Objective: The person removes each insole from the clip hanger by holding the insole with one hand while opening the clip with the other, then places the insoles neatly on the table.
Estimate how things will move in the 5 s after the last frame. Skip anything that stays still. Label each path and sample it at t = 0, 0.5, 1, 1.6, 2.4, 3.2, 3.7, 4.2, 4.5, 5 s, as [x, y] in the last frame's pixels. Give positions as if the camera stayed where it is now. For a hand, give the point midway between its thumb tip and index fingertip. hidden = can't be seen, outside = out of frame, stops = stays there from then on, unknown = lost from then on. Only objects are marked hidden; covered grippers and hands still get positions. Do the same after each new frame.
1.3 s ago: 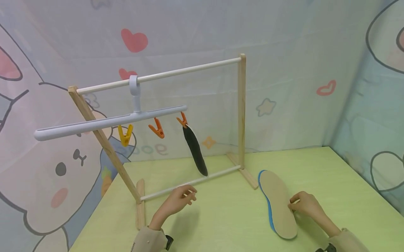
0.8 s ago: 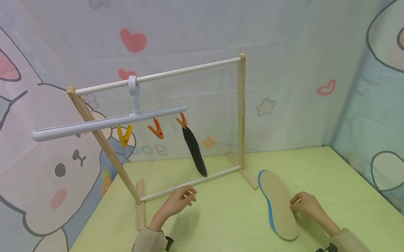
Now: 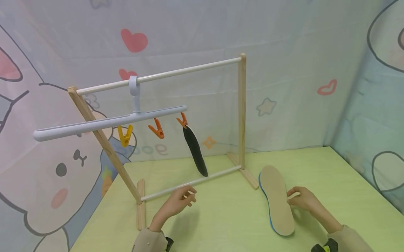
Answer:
left hand: [196, 190] [196, 190] [196, 190] [196, 190] [196, 190] [194, 182] [192, 170] [188, 153] [185, 146] [183, 139]
right hand: [281, 194] [280, 194] [282, 196] [282, 199] [283, 198] [269, 187] [256, 181] [241, 174] [233, 172] [226, 169]

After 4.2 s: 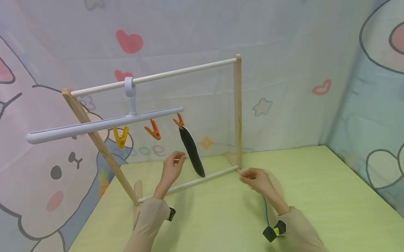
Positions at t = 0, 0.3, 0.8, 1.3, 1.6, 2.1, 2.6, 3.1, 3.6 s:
left hand: [185, 153] [182, 147] [180, 140] [179, 134] [179, 132] [179, 128] [179, 126] [178, 123] unknown
right hand: [238, 174] [230, 172] [223, 169] [215, 167] [213, 166] [207, 165] [203, 162] [199, 158] unknown

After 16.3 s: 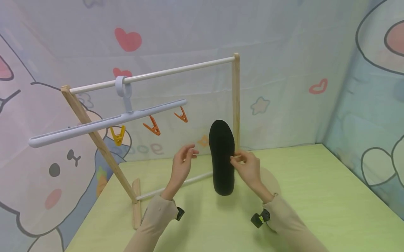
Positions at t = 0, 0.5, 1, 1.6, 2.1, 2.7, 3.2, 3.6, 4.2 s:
black insole: [222, 157] [227, 161] [231, 166] [236, 173] [239, 177] [245, 181] [247, 185] [250, 187] [254, 193]
left hand: [194, 146] [199, 150] [202, 156] [207, 164] [210, 169] [208, 177] [206, 184] [206, 189] [204, 193]
right hand: [229, 154] [233, 157] [236, 159] [241, 163] [244, 165] [248, 169] [250, 173] [253, 175] [256, 180]

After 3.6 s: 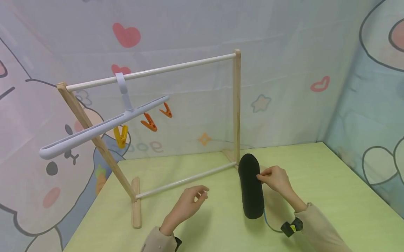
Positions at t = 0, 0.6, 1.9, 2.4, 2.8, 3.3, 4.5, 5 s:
black insole: [251, 186] [255, 192] [267, 194] [269, 195] [271, 195] stops
right hand: [254, 173] [257, 179] [267, 180] [270, 180] [271, 181] [272, 183] [274, 186] [276, 185]

